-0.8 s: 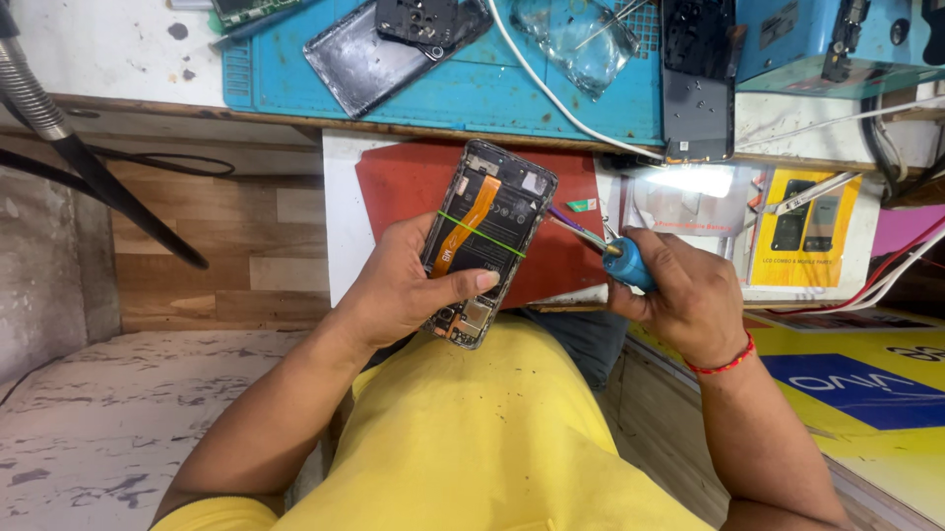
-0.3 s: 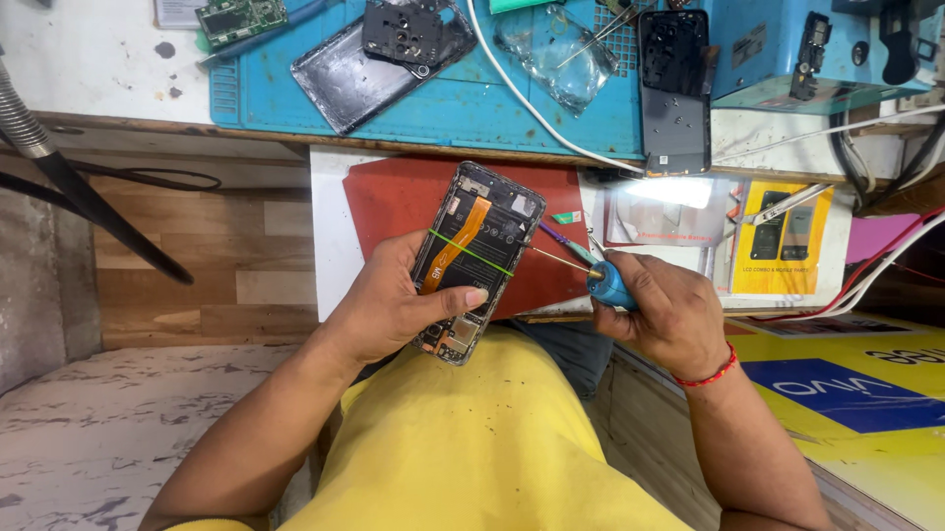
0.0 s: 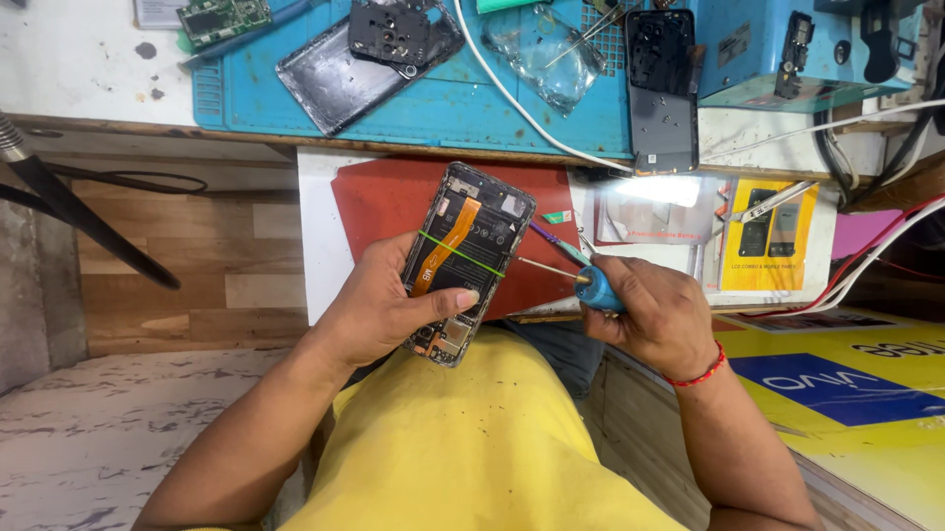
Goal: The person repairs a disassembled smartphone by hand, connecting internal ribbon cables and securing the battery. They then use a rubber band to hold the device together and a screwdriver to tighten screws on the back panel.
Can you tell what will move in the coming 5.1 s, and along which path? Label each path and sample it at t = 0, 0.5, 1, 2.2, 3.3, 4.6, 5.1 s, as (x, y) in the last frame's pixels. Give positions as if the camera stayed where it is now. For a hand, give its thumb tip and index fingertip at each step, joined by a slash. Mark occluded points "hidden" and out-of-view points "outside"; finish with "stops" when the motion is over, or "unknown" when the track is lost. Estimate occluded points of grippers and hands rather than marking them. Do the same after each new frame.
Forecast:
opened smartphone with orange ribbon cable and green rubber band: (464, 261) (461, 259) (457, 252) (439, 233) (397, 205) (393, 203) (384, 202)
blue rotary tool with thin metal shaft: (595, 288) (582, 300) (577, 306) (574, 333) (548, 334) (527, 346) (526, 344)
left hand: (472, 297)/(473, 269) (471, 295)/(472, 264) (467, 289)/(471, 253) (458, 262)/(453, 235) (422, 227)/(428, 181) (431, 229)/(439, 184) (408, 219)/(421, 178)
right hand: (595, 296)/(596, 258) (583, 307)/(582, 267) (573, 315)/(575, 276) (558, 344)/(565, 303) (535, 343)/(544, 306) (515, 356)/(526, 316) (511, 355)/(522, 317)

